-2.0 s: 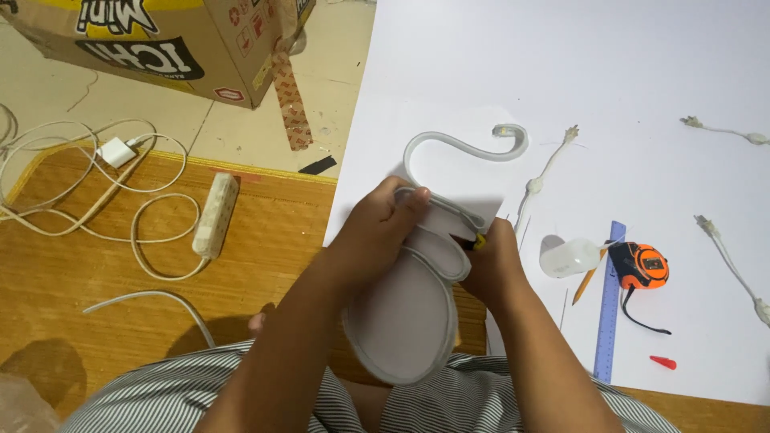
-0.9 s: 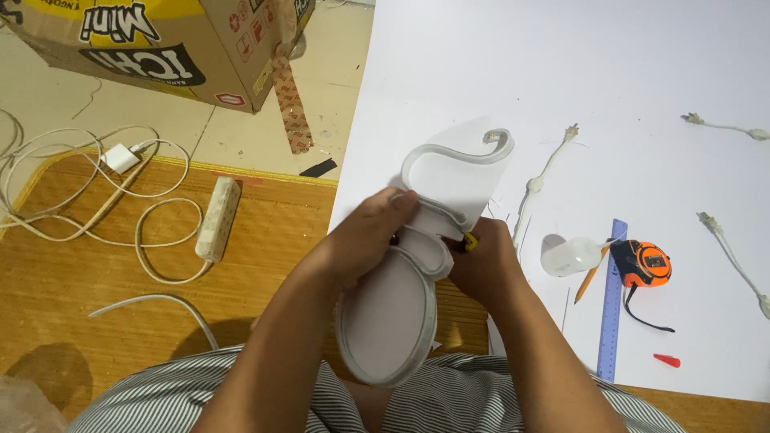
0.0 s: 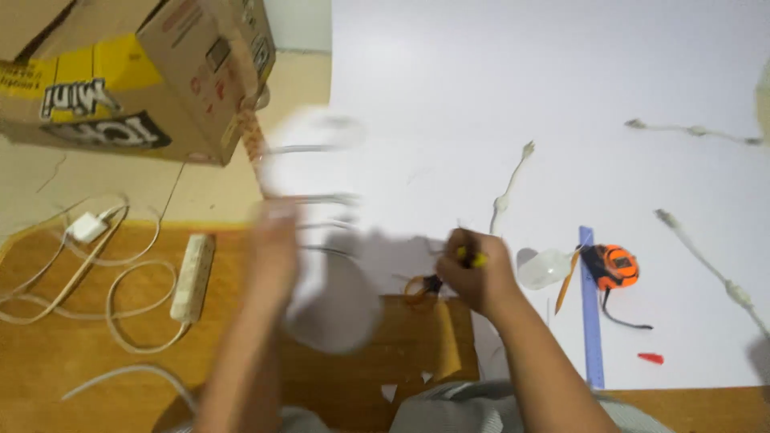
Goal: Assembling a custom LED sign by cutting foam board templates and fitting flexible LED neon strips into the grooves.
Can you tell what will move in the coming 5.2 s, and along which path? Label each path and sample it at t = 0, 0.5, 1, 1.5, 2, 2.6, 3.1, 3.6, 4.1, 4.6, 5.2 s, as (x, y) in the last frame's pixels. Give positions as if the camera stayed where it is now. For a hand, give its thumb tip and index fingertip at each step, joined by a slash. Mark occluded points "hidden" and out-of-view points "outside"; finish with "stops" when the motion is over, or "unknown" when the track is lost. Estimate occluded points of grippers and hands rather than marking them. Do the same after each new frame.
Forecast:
white foam board sign with LED neon strip: (322, 229) (395, 256) (452, 202) (437, 196) (435, 188) (448, 189) (437, 199) (393, 255) (387, 255) (390, 261) (399, 264)
yellow and black utility knife: (470, 255) (467, 263) (490, 254) (473, 258) (477, 250) (487, 244) (485, 231) (459, 248) (434, 276) (432, 279) (434, 282)
left hand: (281, 208)/(292, 208) (375, 230)/(379, 239) (328, 218)/(362, 225) (350, 225)/(348, 217) (344, 226)/(342, 217) (361, 235)/(366, 228) (336, 214)/(327, 214) (340, 217)/(367, 225) (331, 208)/(365, 218) (344, 206)/(371, 230) (355, 205)/(378, 238)
right hand: (440, 265)/(449, 266) (441, 241)/(436, 240) (514, 206)/(501, 233) (497, 208)/(486, 222) (459, 219)/(481, 233) (469, 211)/(496, 225) (456, 223)/(477, 232) (428, 246)/(426, 236) (406, 287)/(425, 293) (409, 282)/(422, 296) (397, 291)/(423, 267)

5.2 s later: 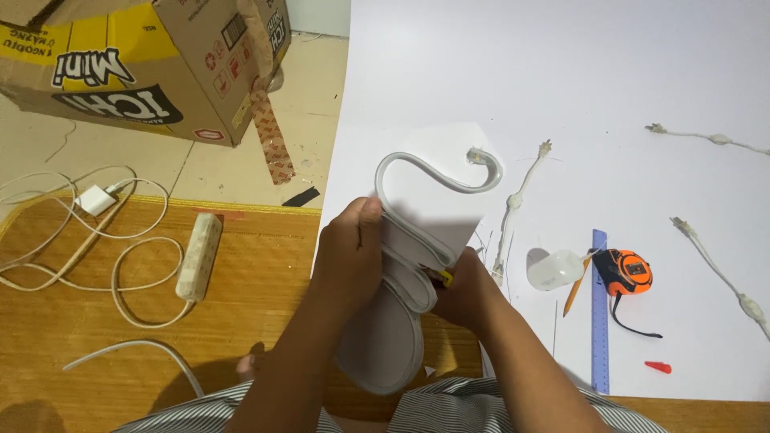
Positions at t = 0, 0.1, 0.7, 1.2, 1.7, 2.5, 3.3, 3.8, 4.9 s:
white foam board sign with LED neon strip: (409, 256) (411, 256) (415, 257) (423, 243) (429, 241) (430, 246) (441, 251) (446, 254) (343, 219)
yellow and black utility knife: (442, 277) (442, 277) (445, 276) (455, 267) (454, 268) (453, 271) (457, 272) (463, 273) (474, 230)
left hand: (368, 193)/(387, 229) (371, 193)/(388, 230) (372, 196)/(394, 227) (382, 210)/(398, 196) (399, 223)/(399, 187) (403, 227)/(405, 190) (411, 235)/(413, 198) (414, 236)/(418, 201) (344, 224)/(368, 211)
right hand: (404, 284)/(431, 261) (406, 285)/(430, 261) (410, 285)/(421, 264) (420, 280)/(428, 262) (417, 281)/(426, 266) (419, 279)/(427, 268) (416, 275)/(425, 268) (416, 272)/(424, 267) (448, 231)/(455, 232)

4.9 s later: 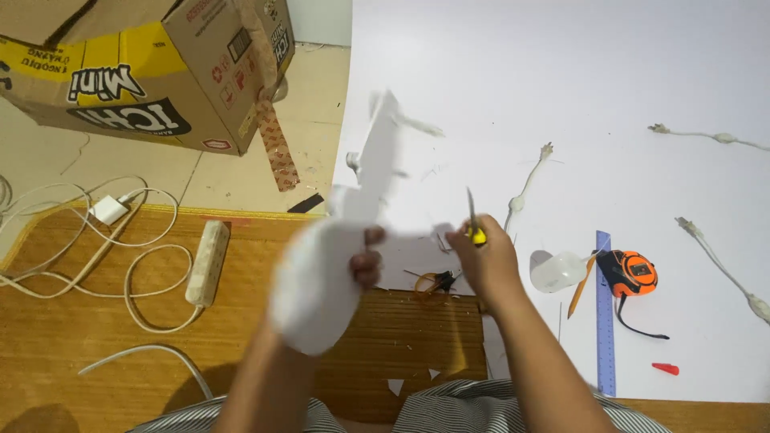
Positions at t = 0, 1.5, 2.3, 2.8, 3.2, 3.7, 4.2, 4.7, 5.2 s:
white foam board sign with LED neon strip: (346, 223) (355, 216) (417, 211) (394, 270) (387, 226) (397, 240) (399, 246) stops
yellow and black utility knife: (476, 232) (507, 239) (552, 231) (519, 226) (449, 262) stops
left hand: (347, 227)/(370, 215) (340, 204)/(344, 176) (297, 197)/(284, 202) (320, 194)/(307, 187) (348, 185)/(348, 176) (360, 195)/(366, 192) (364, 197)/(369, 199) stops
right hand: (450, 234)/(458, 234) (473, 229)/(484, 201) (524, 211)/(540, 212) (484, 222)/(495, 222) (430, 258)/(435, 262) (436, 259)/(436, 269) (432, 263)/(436, 278) (439, 253)/(440, 272) (433, 256)/(432, 275)

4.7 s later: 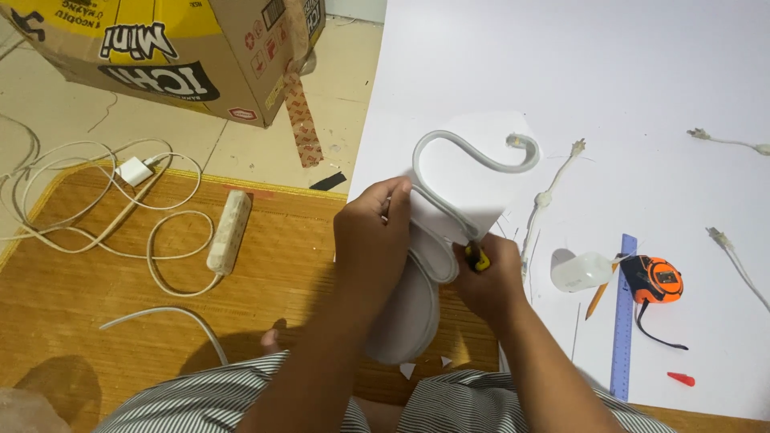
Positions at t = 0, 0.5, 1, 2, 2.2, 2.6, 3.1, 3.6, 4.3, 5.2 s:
white foam board sign with LED neon strip: (434, 232) (434, 235) (433, 235) (439, 238) (438, 237) (437, 241) (444, 247) (461, 254) (463, 253) (476, 265)
left hand: (402, 182)/(405, 184) (404, 184)/(404, 186) (402, 185)/(405, 187) (407, 187)/(412, 184) (406, 187)/(409, 183) (409, 187)/(414, 186) (413, 193)/(417, 197) (431, 206)/(441, 210) (429, 199)/(437, 201) (448, 207)/(454, 210)
right hand: (467, 246)/(466, 265) (460, 248)/(458, 268) (466, 246)/(468, 252) (460, 251)/(464, 268) (459, 251)/(465, 267) (462, 258)/(463, 262) (450, 265)/(453, 244) (449, 261)/(453, 242) (464, 268)/(465, 260) (476, 279)/(476, 274)

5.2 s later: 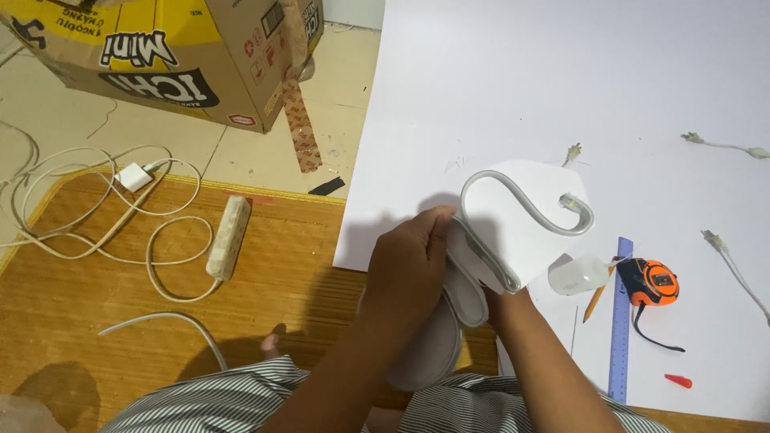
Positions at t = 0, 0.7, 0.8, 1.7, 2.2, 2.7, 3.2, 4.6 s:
white foam board sign with LED neon strip: (474, 267) (484, 276) (487, 278) (494, 278) (397, 208) (419, 200) (442, 218) (493, 268)
yellow and black utility knife: hidden hidden hidden hidden (487, 259) (493, 245) (501, 246) hidden
left hand: (445, 210)/(452, 213) (454, 216)/(460, 220) (456, 218)/(463, 222) (455, 233)/(478, 227) (357, 180)/(365, 163) (379, 184)/(377, 158) (410, 204)/(416, 198) (452, 234)/(463, 235)
right hand: (474, 281)/(474, 276) (478, 290)/(478, 287) (479, 290)/(479, 288) (468, 259)/(466, 261) (470, 262)/(465, 264) (471, 253)/(472, 256) (470, 233)/(475, 236) (504, 262)/(495, 242)

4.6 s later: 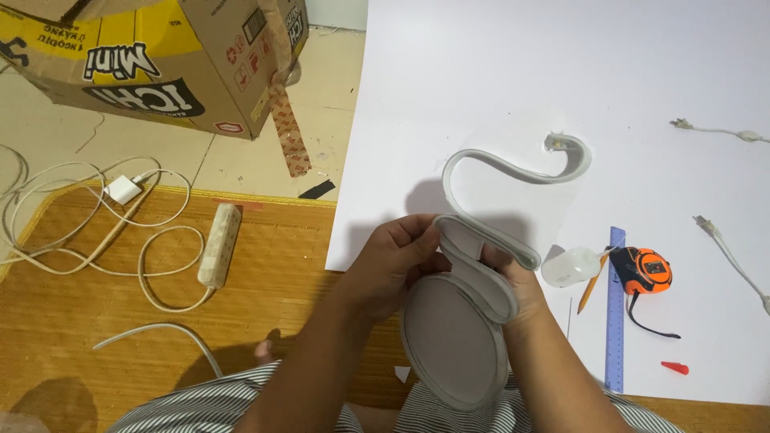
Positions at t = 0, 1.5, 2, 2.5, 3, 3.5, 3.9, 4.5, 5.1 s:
white foam board sign with LED neon strip: (481, 262) (454, 211) (426, 179) (356, 226) (414, 180) (416, 180) (401, 227) (420, 175) (374, 183)
yellow and black utility knife: hidden (505, 252) (502, 249) (480, 247) (502, 244) (501, 246) (479, 274) (510, 222) (444, 295)
left hand: (436, 230)/(448, 231) (382, 208)/(378, 212) (377, 208)/(408, 208) (371, 233)/(399, 240) (351, 216)/(365, 218) (348, 199)/(370, 204) (356, 241)/(360, 241) (338, 198)/(355, 216) (353, 199)/(343, 179)
right hand: (494, 256)/(484, 236) (517, 207)/(515, 224) (519, 203)/(509, 229) (472, 210)/(463, 222) (504, 202)/(505, 221) (503, 202)/(505, 223) (466, 240)/(475, 250) (475, 211)/(492, 206) (410, 281)/(407, 274)

